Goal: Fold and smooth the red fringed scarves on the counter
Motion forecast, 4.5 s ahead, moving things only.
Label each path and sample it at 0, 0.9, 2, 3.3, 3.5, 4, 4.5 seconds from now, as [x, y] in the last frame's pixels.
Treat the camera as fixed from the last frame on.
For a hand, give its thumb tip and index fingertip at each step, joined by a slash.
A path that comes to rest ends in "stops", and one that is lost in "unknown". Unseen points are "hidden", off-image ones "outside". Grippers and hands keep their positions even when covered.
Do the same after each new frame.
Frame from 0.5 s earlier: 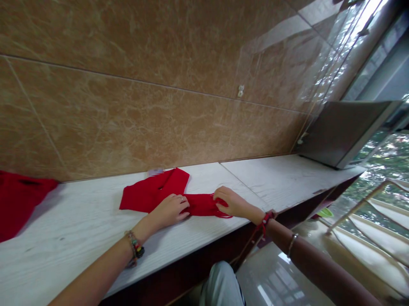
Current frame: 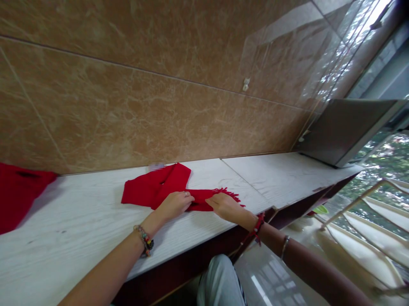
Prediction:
left hand: [191, 202]/[194, 203] [185, 208]/[189, 212] [191, 207]/[195, 195] stops

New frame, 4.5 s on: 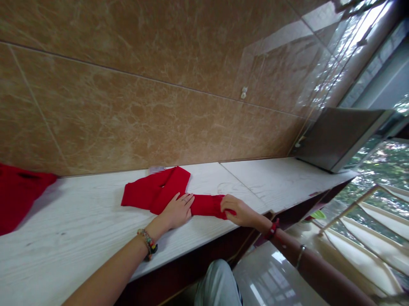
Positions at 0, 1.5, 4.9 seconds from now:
red fringed scarf: [178, 187] [174, 198] hidden
left hand: [191, 209]/[195, 199] [131, 185]/[129, 190] unknown
right hand: [229, 212]/[225, 217] [176, 170]/[177, 171] unknown

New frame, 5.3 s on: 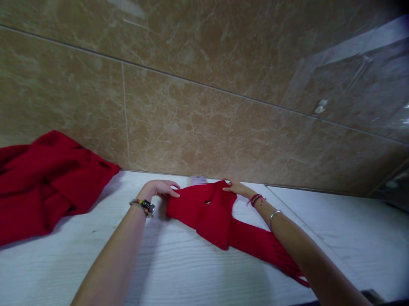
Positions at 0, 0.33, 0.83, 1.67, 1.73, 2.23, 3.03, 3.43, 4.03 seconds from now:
red fringed scarf: [220, 221] [231, 216] [254, 210] [265, 201] [265, 202] [275, 190] [275, 201] stops
left hand: [179, 198]/[181, 192] [188, 185]/[184, 179] [240, 197]/[232, 187] [246, 194]/[240, 185] [245, 194]/[239, 185] [245, 200]/[242, 191] [186, 224]/[188, 215] [186, 223]/[188, 215] [101, 192]/[107, 183]
right hand: [223, 189]/[221, 180] [238, 192]/[237, 184] [261, 191]/[261, 184] [267, 182]/[267, 176] [266, 181]/[267, 175] [257, 202]/[255, 191] [229, 223]/[224, 212] [229, 222]/[223, 214] [162, 219]/[155, 219]

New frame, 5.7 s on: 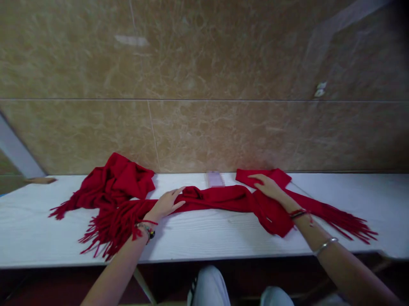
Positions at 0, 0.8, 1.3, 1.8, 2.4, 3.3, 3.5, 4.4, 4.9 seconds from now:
red fringed scarf: [208, 199] [206, 196] [209, 191] [228, 192] [221, 190] [223, 196] [222, 195] [225, 196] [231, 181]
left hand: [183, 201]/[185, 187] [178, 195]/[180, 192] [183, 181]/[184, 181] [196, 183]/[197, 183] [197, 182]/[198, 184] [212, 200]/[212, 196] [212, 200]/[213, 196] [218, 191]/[216, 185] [197, 178]/[195, 175]
right hand: [255, 185]/[249, 178] [236, 195]/[228, 186] [227, 185]/[226, 186] [250, 172]/[248, 169] [226, 185]/[226, 188] [227, 194]/[228, 197] [227, 200]/[229, 201] [222, 193]/[219, 192] [254, 171]/[255, 172]

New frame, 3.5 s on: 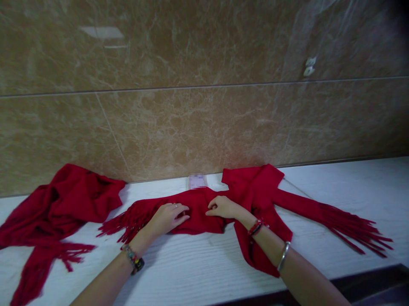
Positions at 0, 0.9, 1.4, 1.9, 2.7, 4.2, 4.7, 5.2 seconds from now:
red fringed scarf: [198, 212] [197, 217] [205, 194] [197, 203] [215, 215] [204, 213] [203, 219] [202, 226]
left hand: [188, 217]/[189, 211] [192, 207]/[190, 198] [166, 192]/[164, 187] [183, 204]/[181, 193] [178, 201]/[180, 200] [159, 197]/[163, 198] [183, 206]/[187, 196] [187, 212]/[181, 190]
right hand: [207, 214]/[209, 215] [197, 209]/[193, 208] [237, 174]/[240, 175] [209, 194]/[207, 183] [222, 209]/[217, 208] [228, 188]/[224, 182] [207, 197]/[200, 188] [194, 212]/[187, 211]

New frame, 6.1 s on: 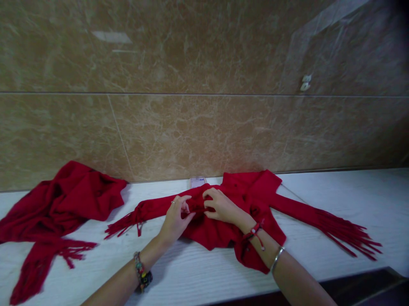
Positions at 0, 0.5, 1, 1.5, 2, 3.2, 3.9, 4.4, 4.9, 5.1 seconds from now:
red fringed scarf: [204, 224] [204, 222] [204, 222] [208, 216] [207, 219] [183, 199] [209, 227] [192, 233] [195, 232] [196, 231]
left hand: [191, 211]/[191, 198] [188, 209]/[188, 197] [189, 209]/[187, 196] [191, 205]/[192, 207] [192, 208]/[195, 211] [112, 158]/[124, 155] [215, 190]/[213, 177] [200, 212]/[200, 208] [200, 207]/[204, 198] [205, 205]/[206, 197]
right hand: [206, 213]/[207, 212] [212, 209]/[203, 199] [200, 209]/[199, 208] [219, 188]/[214, 187] [206, 204]/[202, 200] [260, 144]/[255, 148] [246, 150]/[242, 152] [228, 197]/[227, 199] [229, 191]/[227, 192] [231, 191]/[229, 191]

